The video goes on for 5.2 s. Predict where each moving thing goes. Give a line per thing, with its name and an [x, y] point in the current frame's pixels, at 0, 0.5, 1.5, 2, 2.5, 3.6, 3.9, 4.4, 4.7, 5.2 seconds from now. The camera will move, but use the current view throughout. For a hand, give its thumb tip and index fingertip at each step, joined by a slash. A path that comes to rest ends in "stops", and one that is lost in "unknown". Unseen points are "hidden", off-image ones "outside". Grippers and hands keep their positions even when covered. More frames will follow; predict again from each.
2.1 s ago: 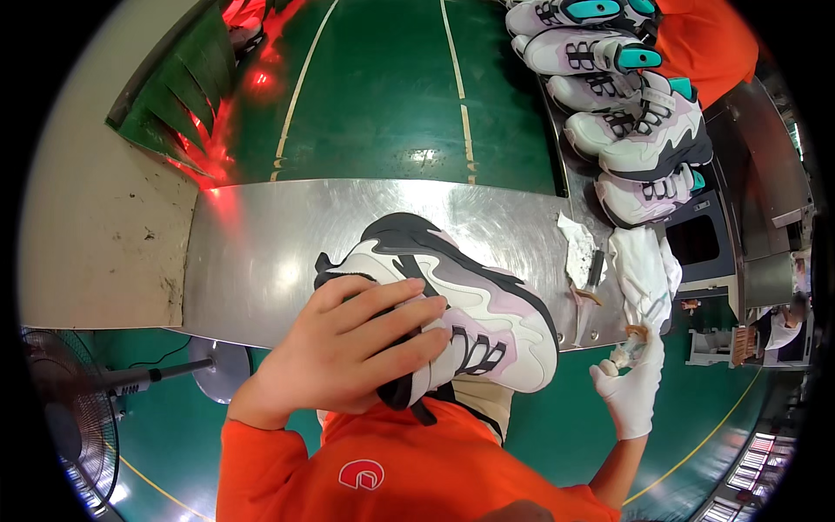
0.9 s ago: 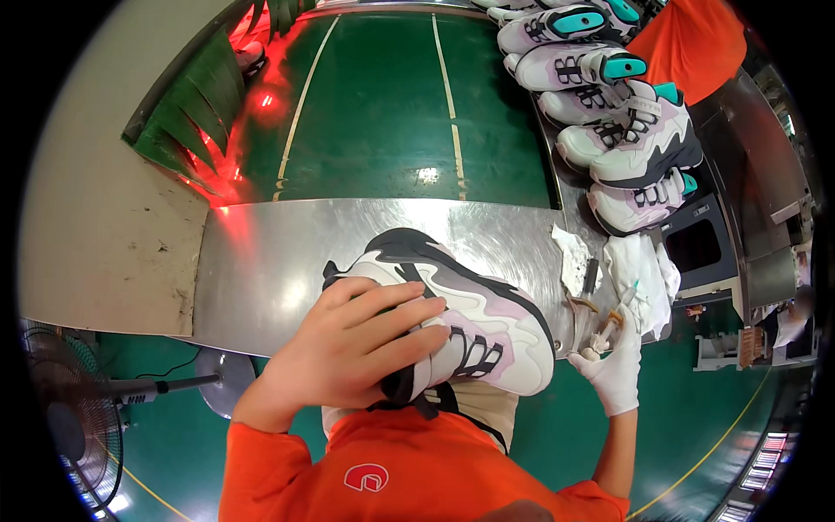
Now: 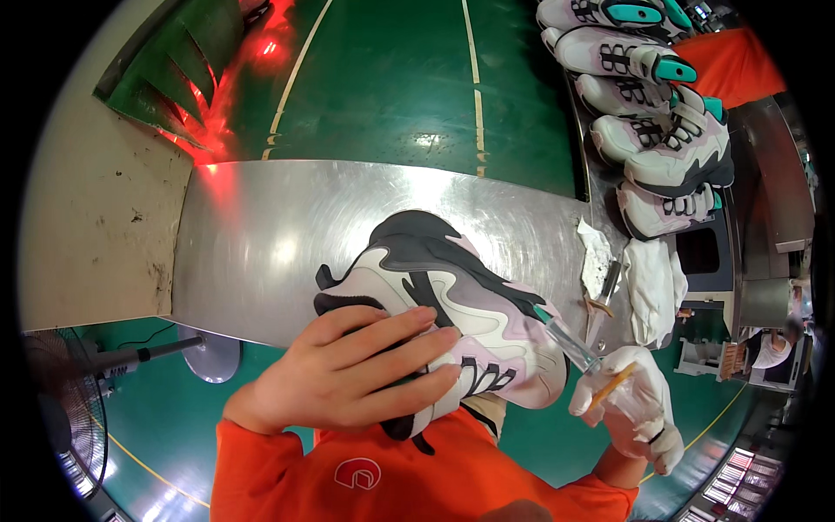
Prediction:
white, lilac and black sneaker: [441, 313] [444, 314] [451, 314] [460, 325] [493, 281] [408, 237] [414, 257] [402, 252] [372, 267] [377, 262]
clear syringe with green tip: [594, 368] [585, 366] [601, 371] [643, 360] [635, 320] stops
black-barreled syringe: [601, 300] [601, 300] [601, 300] [601, 300] [601, 300] [601, 334] [606, 335] [607, 335] [594, 336] [557, 343]
right hand: [629, 445]/[603, 360] [621, 440]/[593, 357] [645, 465]/[607, 357] [641, 425]/[645, 353] [595, 348]/[655, 302] [575, 386]/[601, 339] [578, 388]/[605, 325] [585, 391]/[608, 324] [566, 387]/[595, 326] [594, 463]/[574, 328]

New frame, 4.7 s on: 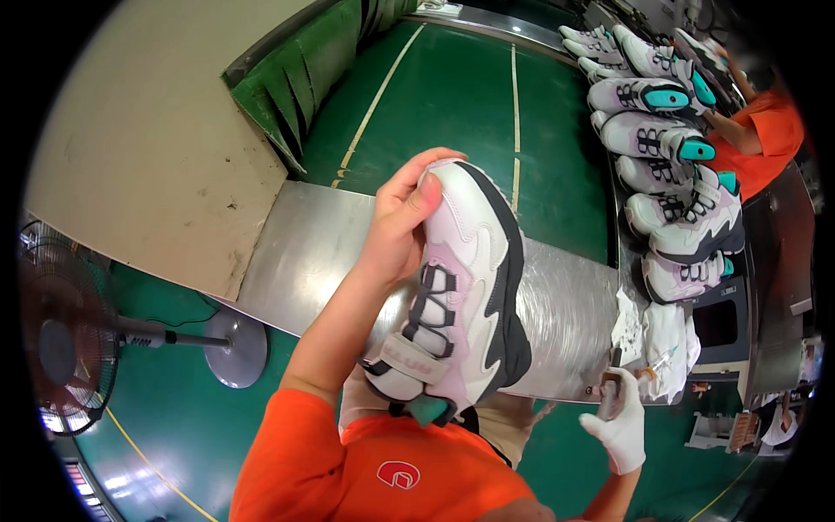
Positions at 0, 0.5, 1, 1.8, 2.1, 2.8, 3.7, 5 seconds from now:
black-barreled syringe: [612, 378] [583, 366] [562, 341] [635, 391] [632, 394] [566, 335] [567, 334] [565, 376]
left hand: [436, 176]/[456, 155] [431, 169]/[451, 155] [432, 169]/[451, 154] [410, 161]/[441, 154] [417, 165]/[443, 154] [431, 169]/[449, 155] [432, 168]/[450, 154] [412, 157]/[438, 158]
right hand: [584, 418]/[613, 372] [609, 461]/[596, 359] [566, 368]/[576, 340] [660, 444]/[649, 390] [649, 430]/[640, 386] [601, 439]/[573, 322] [599, 416]/[577, 324] [632, 470]/[560, 370]

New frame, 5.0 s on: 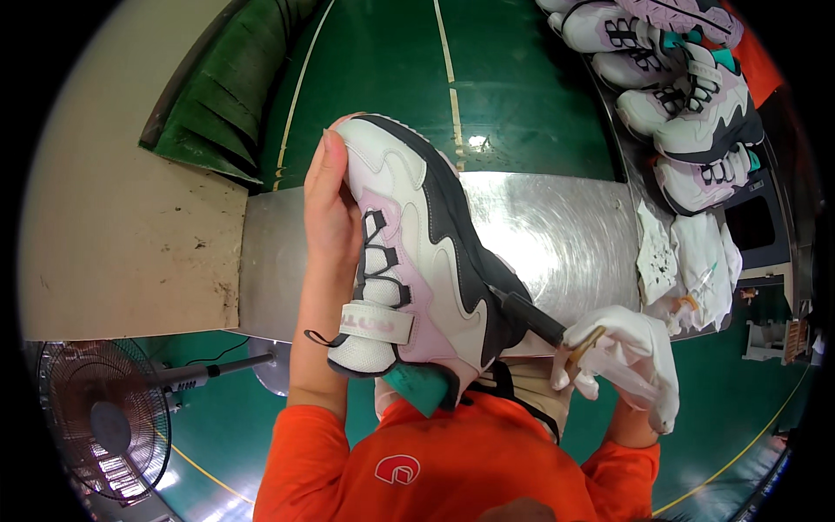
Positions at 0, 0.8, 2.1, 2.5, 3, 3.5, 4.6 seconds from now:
white, lilac and black sneaker: [415, 261] [413, 264] [377, 280] [391, 303] [407, 316] [437, 323] [402, 204]
black-barreled syringe: [568, 342] [577, 351] [573, 337] [567, 338] [559, 343] [557, 356] [641, 281]
left hand: [328, 135]/[365, 122] [338, 131]/[381, 144] [292, 276]/[286, 261] [317, 351]/[328, 336] [369, 405]/[376, 382] [429, 427]/[434, 389] [351, 293]/[394, 286]
right hand: [664, 455]/[564, 333] [650, 428]/[580, 341] [604, 410]/[575, 337] [588, 399]/[567, 337] [575, 437]/[549, 336] [564, 437]/[548, 348] [590, 305]/[641, 269]

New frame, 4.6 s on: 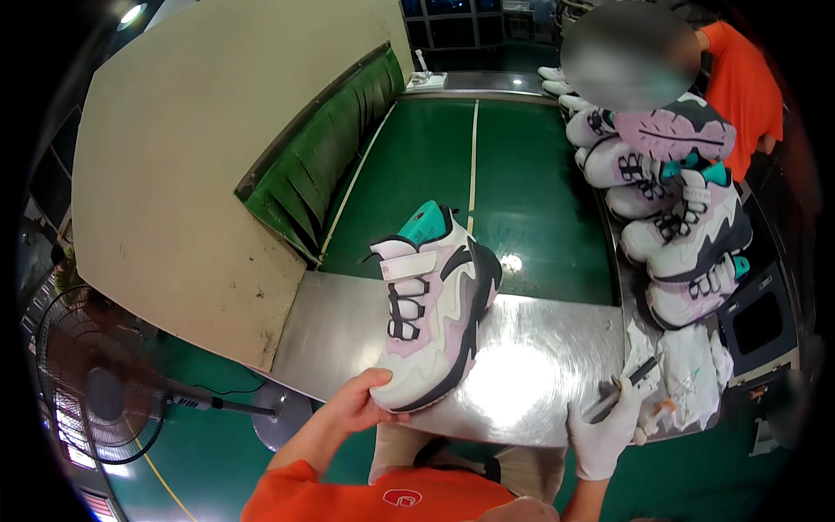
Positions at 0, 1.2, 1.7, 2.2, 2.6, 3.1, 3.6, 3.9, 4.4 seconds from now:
white, lilac and black sneaker: [433, 311] [453, 333] [456, 348] [461, 373] [464, 373] stops
black-barreled syringe: [622, 389] [619, 385] [611, 407] [613, 416] [593, 415] [553, 405] [547, 400] stops
left hand: [379, 371]/[414, 374] [389, 392]/[418, 400] [412, 419]/[435, 419] [437, 453]/[451, 444] [443, 453]/[463, 449] stops
right hand: [576, 410]/[623, 379] [577, 399]/[624, 371] [571, 438]/[614, 400] [568, 453]/[621, 410] [566, 462]/[603, 414] [564, 507]/[564, 401] [552, 506]/[555, 398] [555, 498]/[552, 397] [555, 420]/[552, 398]

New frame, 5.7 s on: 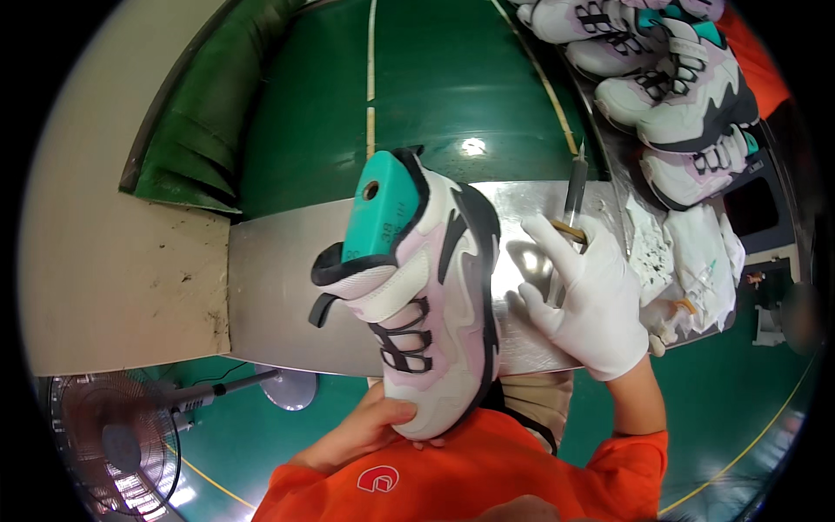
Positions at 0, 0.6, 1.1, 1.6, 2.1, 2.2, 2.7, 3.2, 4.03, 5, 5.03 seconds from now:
small stained white cloth: [648, 252] [648, 252] [634, 242] [522, 289] [510, 285] [509, 284] [501, 291] [510, 301] [505, 284] [519, 298] [520, 297]
left hand: [410, 406]/[438, 383] [386, 399]/[416, 382] [386, 405]/[416, 381] [389, 407]/[421, 386] [394, 412]/[426, 388] [395, 412]/[427, 387] [398, 411]/[428, 389] [395, 406]/[425, 388] [388, 402]/[419, 381] [388, 395]/[419, 377] [387, 395]/[419, 377]
right hand: [544, 293]/[537, 229] [640, 281]/[668, 242] [634, 231]/[639, 237] [520, 258]/[528, 238] [506, 265]/[511, 240] [508, 266]/[511, 241] [512, 276]/[501, 252] [528, 280]/[516, 261] [514, 276]/[491, 245] [520, 287]/[518, 284] [524, 285]/[522, 282]

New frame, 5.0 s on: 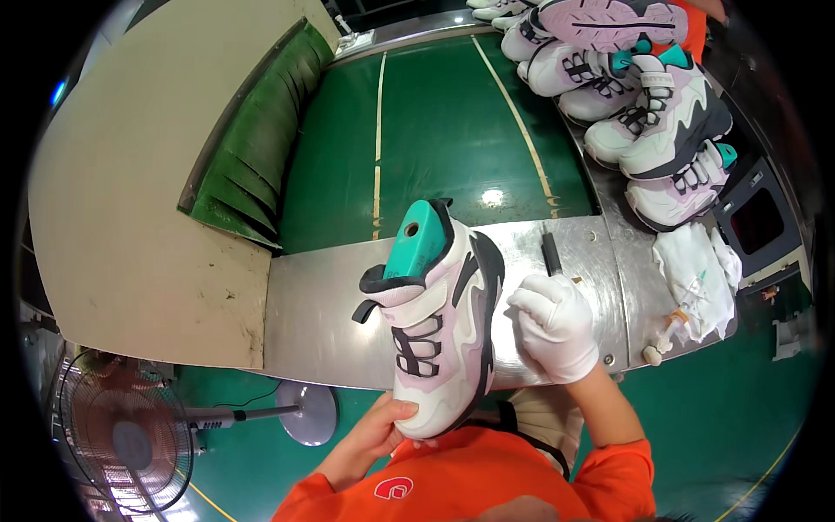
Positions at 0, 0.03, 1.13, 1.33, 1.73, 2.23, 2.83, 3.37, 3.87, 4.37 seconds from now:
white, lilac and black sneaker: [433, 320] [434, 319] [443, 312] [435, 317] [441, 310] [438, 311] [380, 163] [338, 134] stops
black-barreled syringe: [553, 264] [553, 264] [572, 275] [603, 286] [650, 307] [651, 310] [668, 326] [690, 356] [666, 349] [620, 300]
small stained white cloth: [522, 320] [523, 319] [678, 288] [678, 288] [678, 288] [678, 288] [678, 288] [678, 288] [635, 249] [629, 258]
left hand: [407, 405]/[436, 395] [406, 405]/[435, 395] [394, 374]/[434, 363] [394, 378]/[438, 369] [399, 382]/[437, 372] [401, 384]/[434, 377] [348, 206]/[360, 211] [599, 284]/[599, 243] [618, 241]/[607, 244] [601, 261]/[597, 238]
right hand: [521, 308]/[518, 304] [524, 306]/[521, 302] [574, 289]/[579, 273] [606, 299]/[610, 282] [653, 317]/[657, 308] [652, 321]/[661, 311] [665, 349]/[678, 337] [684, 378]/[694, 365] [664, 366]/[672, 352] [635, 326]/[666, 306]

